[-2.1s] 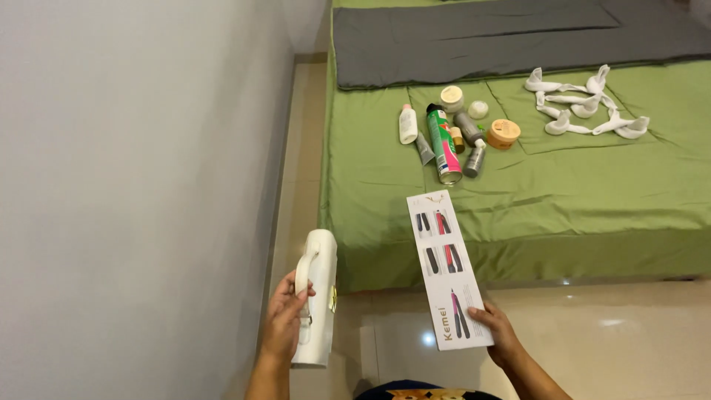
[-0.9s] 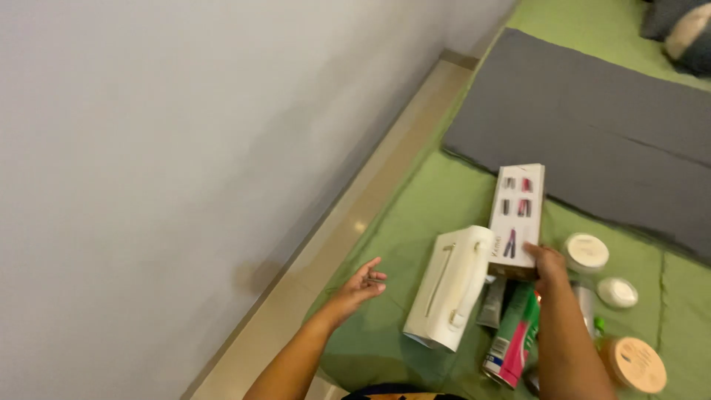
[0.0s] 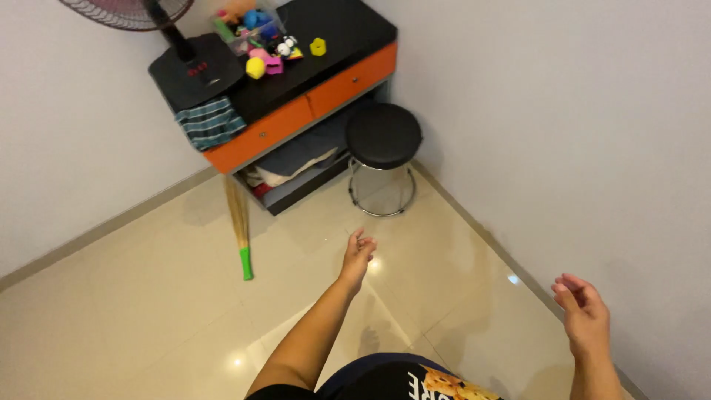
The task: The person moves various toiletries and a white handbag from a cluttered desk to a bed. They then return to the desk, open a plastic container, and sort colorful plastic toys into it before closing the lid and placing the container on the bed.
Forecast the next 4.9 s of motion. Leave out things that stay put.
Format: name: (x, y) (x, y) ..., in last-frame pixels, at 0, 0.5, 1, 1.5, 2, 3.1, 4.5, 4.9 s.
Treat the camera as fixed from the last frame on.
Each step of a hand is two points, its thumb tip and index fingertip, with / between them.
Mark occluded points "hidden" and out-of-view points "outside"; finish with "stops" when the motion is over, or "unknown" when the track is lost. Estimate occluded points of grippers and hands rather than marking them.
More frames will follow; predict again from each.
black round stool: (383, 138) (383, 138) (355, 99) outside outside hidden hidden hidden
clear plastic toy container: (249, 24) (249, 24) (249, 24) (249, 24) (249, 24) (249, 24) outside outside
left hand: (374, 243)/(364, 229) (266, 181)/(244, 171) (243, 156)/(228, 134) (228, 152)/(224, 119) (228, 152)/(226, 120) (231, 153)/(221, 127) (251, 111)/(232, 103) (267, 94)/(248, 85)
right hand: (564, 288)/(567, 278) (437, 154)/(436, 151) (331, 103)/(335, 92) (317, 102)/(330, 81) (318, 103)/(328, 78) outside outside (405, 8)/(399, 4)

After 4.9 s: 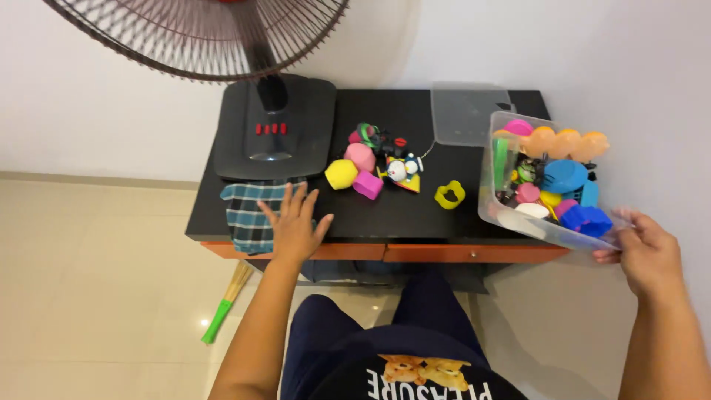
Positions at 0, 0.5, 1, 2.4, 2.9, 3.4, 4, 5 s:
clear plastic toy container: (549, 183) (516, 195) (490, 186) stops
yellow toy cup: (341, 173) (341, 173) (341, 173) (346, 177) (338, 183) (399, 229) (410, 249) (448, 234)
yellow cookie cutter toy: (450, 194) (450, 194) (450, 194) (424, 214) (405, 207) stops
left hand: (330, 217)/(315, 191) (379, 224)/(373, 195) (377, 225)/(369, 191) (343, 197)/(353, 167) (328, 178)/(331, 170) (380, 221)/(398, 214) (406, 256)/(405, 244) (414, 265)/(414, 229)
right hand: (620, 229)/(613, 212) (573, 235)/(568, 221) (497, 195)/(510, 171) (422, 233)/(431, 227) (409, 224)/(407, 212) (398, 248)/(404, 210) (410, 251)/(413, 237) (445, 254)/(454, 220)

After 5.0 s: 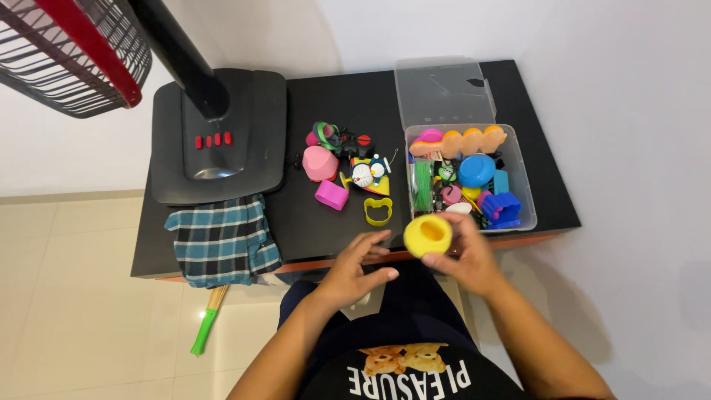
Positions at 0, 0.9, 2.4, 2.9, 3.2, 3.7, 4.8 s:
yellow toy cup: (428, 236) hidden (452, 218) stops
magenta toy mold: (331, 194) (331, 194) (331, 194) (333, 195) (350, 223) (400, 237) (427, 216)
left hand: (394, 274)/(390, 233) (358, 240)/(357, 223) (347, 217)/(315, 181) (346, 210)/(318, 182) (356, 239)/(337, 207) (397, 258)/(393, 220) (412, 255)/(410, 216)
right hand: (425, 259)/(433, 218) (433, 219)/(434, 205) (431, 188)/(427, 173) (379, 235)/(377, 226) (371, 254)/(370, 226) (410, 247)/(410, 209) (435, 214)/(438, 190)

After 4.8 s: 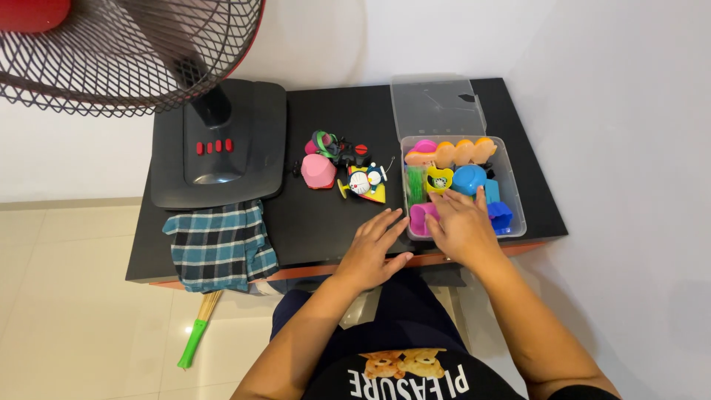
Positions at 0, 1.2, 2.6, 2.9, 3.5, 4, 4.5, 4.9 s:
pink and orange toy cup: (318, 171) (318, 171) (361, 262) (367, 258) (318, 208) (321, 204) (320, 206) (317, 218)
yellow and red toy piece: (373, 193) (373, 193) (373, 193) (373, 193) (367, 176) (361, 182) (360, 189) (320, 222)
left hand: (409, 258)/(407, 220) (353, 214)/(347, 184) (357, 259)/(362, 232) (365, 260)/(369, 227) (300, 214)/(304, 194) (303, 213)/(308, 193) (303, 214)/(306, 194) (299, 221)/(308, 202)
right hand: (431, 218)/(433, 195) (424, 184)/(417, 160) (372, 260)/(364, 232) (378, 252)/(374, 231) (360, 191)/(353, 175) (379, 177)/(359, 154) (385, 189)/(364, 181) (329, 224)/(326, 211)

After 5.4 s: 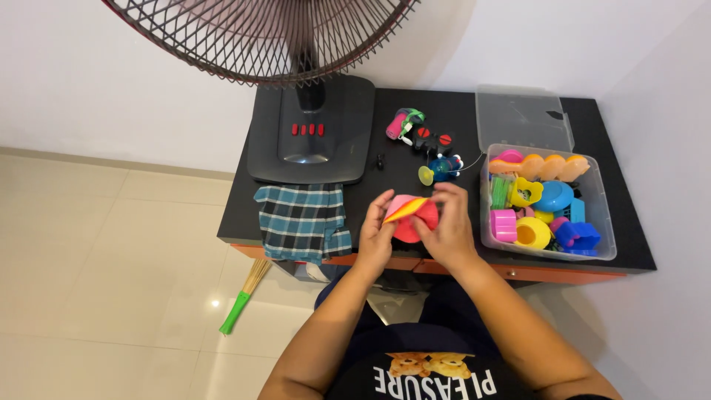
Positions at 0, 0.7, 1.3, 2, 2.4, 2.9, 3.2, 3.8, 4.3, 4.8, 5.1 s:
pink and orange toy cup: (402, 207) (434, 219) (601, 165) (567, 192) (547, 204) (539, 208) (546, 205) (552, 212) stops
yellow and red toy piece: (412, 219) (437, 237) (595, 177) (554, 187) (535, 211) (529, 214) (536, 211) (555, 227) stops
blue Doraemon toy: (442, 169) (442, 169) (442, 169) (442, 169) (442, 169) (442, 169) (442, 169) (447, 163) (458, 136) (503, 214) (507, 242)
black toy remote with red buttons: (432, 141) (432, 141) (432, 141) (432, 141) (432, 141) (432, 141) (432, 141) (432, 141) (460, 165) (490, 191) (511, 201)
left hand: (398, 221)/(394, 193) (420, 227)/(436, 208) (457, 218)/(457, 194) (422, 210)/(421, 196) (416, 207)/(416, 193) (418, 210)/(417, 196) (435, 198)/(420, 161) (449, 181)/(445, 151) (463, 159)/(456, 121) (490, 236)/(516, 187) (495, 255)/(527, 212)
right hand: (413, 221)/(426, 196) (455, 238)/(446, 205) (602, 194)/(611, 163) (561, 205)/(578, 175) (545, 209)/(555, 195) (537, 209)/(549, 200) (551, 204)/(562, 189) (614, 235)/(619, 227) (584, 236)/(588, 227) (576, 202)/(520, 184) (573, 201)/(551, 194)

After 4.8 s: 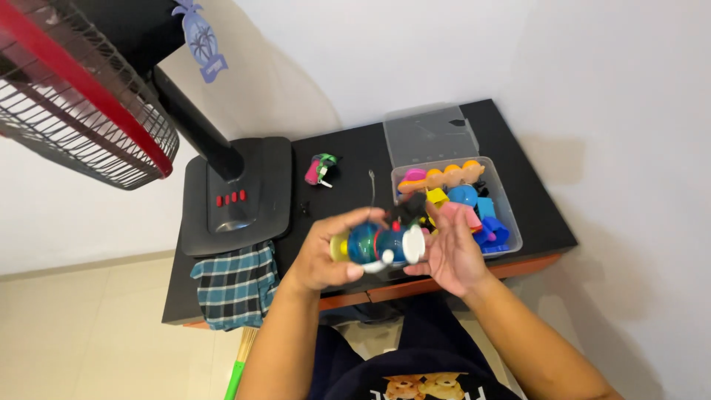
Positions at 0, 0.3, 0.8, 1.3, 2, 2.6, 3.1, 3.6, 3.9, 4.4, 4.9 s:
blue Doraemon toy: (375, 244) (397, 265) (424, 208) (432, 211) (429, 213) (438, 210) stops
black toy remote with red buttons: (407, 211) (425, 216) (479, 172) (472, 183) (473, 185) (476, 189) stops
pink and green toy car: (321, 169) (321, 169) (321, 169) (321, 169) (321, 169) (321, 169) (321, 169) (321, 169) (321, 169) (317, 165) (315, 183)
left hand: (359, 270)/(380, 216) (382, 283)/(406, 233) (422, 226)/(419, 194) (436, 233)/(430, 192) (421, 241)/(423, 232) (437, 237)/(429, 232) (439, 242)/(427, 198) (316, 273)/(308, 255) (297, 273)/(286, 254) stops
right hand: (463, 208)/(422, 201) (461, 208)/(446, 205) (470, 193)/(494, 188) (470, 203)/(487, 197) (475, 207)/(485, 186) (471, 204)/(482, 179) (473, 210)/(485, 184) (352, 267)/(348, 250) (300, 229)/(297, 202) (317, 163)/(326, 152) (314, 194)/(320, 173)

